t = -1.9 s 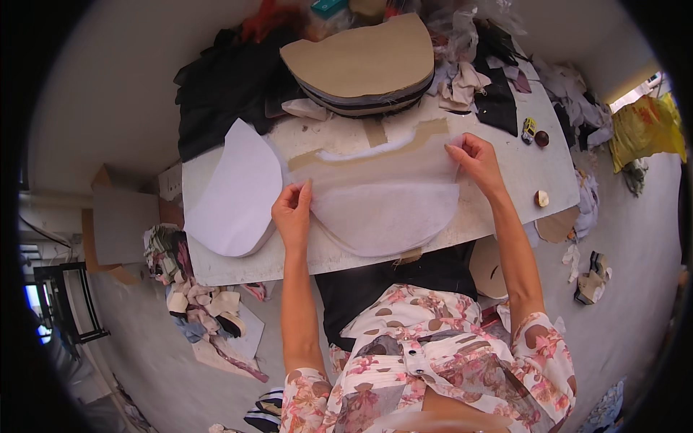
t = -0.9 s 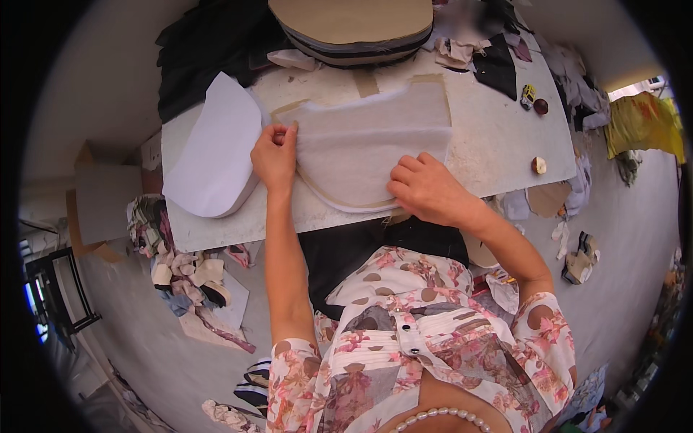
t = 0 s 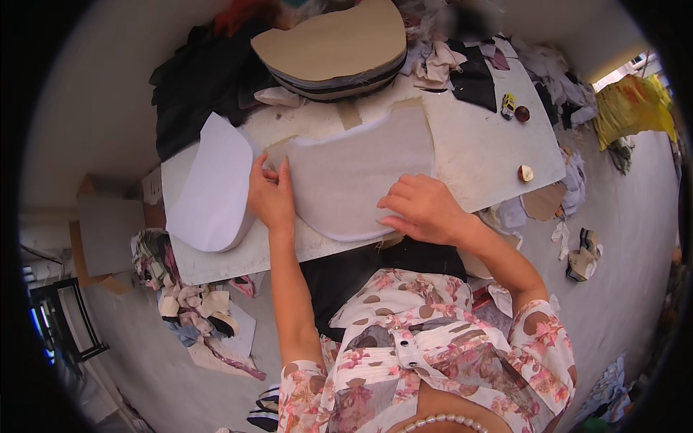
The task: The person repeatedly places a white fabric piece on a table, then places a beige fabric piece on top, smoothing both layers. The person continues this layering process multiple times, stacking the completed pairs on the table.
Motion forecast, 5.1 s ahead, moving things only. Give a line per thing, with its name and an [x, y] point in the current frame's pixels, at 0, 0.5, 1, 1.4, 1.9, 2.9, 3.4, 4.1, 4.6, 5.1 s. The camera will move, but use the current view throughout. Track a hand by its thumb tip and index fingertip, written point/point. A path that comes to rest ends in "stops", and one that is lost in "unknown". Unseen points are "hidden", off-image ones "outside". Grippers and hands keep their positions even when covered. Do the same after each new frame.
beige fabric piece: [334, 44] [334, 44] [334, 44] [328, 45] [325, 54] [335, 136] [350, 188] [355, 183] stops
left hand: [286, 164]/[271, 162] [371, 201]/[349, 161] [343, 192]/[318, 155] [316, 173]/[295, 149] [286, 105]/[301, 102] [216, 150]/[226, 132] [251, 179]/[261, 165] [282, 164]/[272, 167] [283, 161]/[272, 163] [287, 166]/[264, 152]
right hand: [390, 217]/[390, 205] [417, 138]/[411, 127] [387, 170]/[381, 130] [330, 71]/[336, 64] [332, 93]/[331, 90] [451, 71]/[434, 61] [445, 117]/[433, 116] [418, 122]/[425, 119] [358, 198]/[337, 200] [391, 213]/[369, 197]

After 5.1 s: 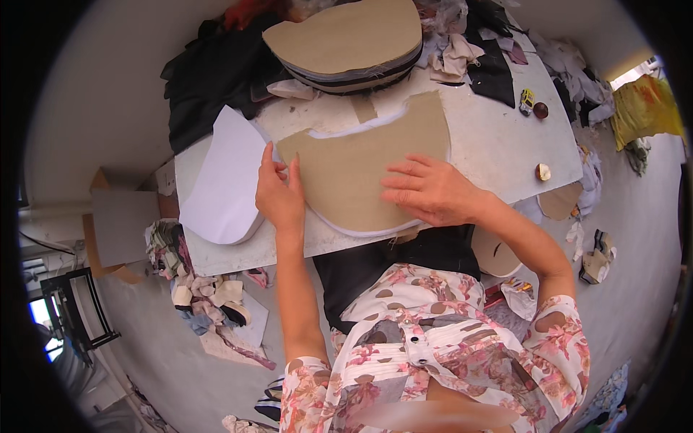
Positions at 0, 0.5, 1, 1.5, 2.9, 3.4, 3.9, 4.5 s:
sheer white fabric piece: [225, 182] [225, 182] [225, 182] [225, 182] [286, 222] [269, 285] [276, 264] [374, 205]
right hand: [406, 209]/[384, 193] [413, 178]/[403, 138] [337, 64]/[345, 54] [245, 196]/[246, 188] [260, 205]/[267, 194] [248, 258]/[245, 246] [318, 239]/[314, 228] [443, 145]/[446, 137]

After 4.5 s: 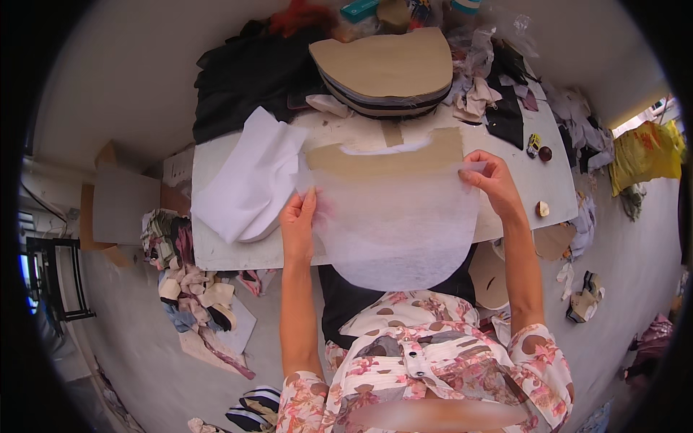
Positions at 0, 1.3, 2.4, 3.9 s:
sheer white fabric piece: [392, 222] [397, 201] [397, 201] hidden
beige fabric piece: [383, 65] [383, 65] [371, 132] [391, 197]
left hand: [314, 192]/[320, 192] [361, 193]/[346, 162] [338, 101]/[336, 97] [314, 163]/[317, 167]
right hand: [460, 175]/[462, 168] [416, 181]/[421, 145] [375, 124]/[362, 111] [455, 140]/[449, 141]

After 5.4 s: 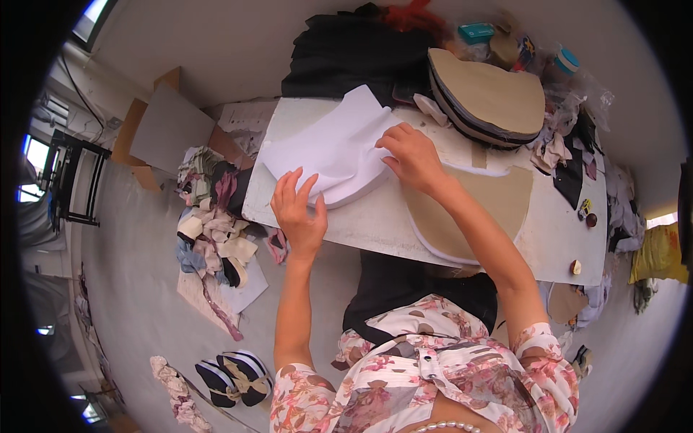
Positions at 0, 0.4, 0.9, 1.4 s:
left hand: [329, 198]/[326, 177] [312, 184]/[303, 173] [274, 151]/[273, 161] [277, 156]/[281, 171]
right hand: [388, 158]/[383, 148] [386, 123]/[380, 121] [307, 157]/[311, 153] [313, 168]/[315, 169]

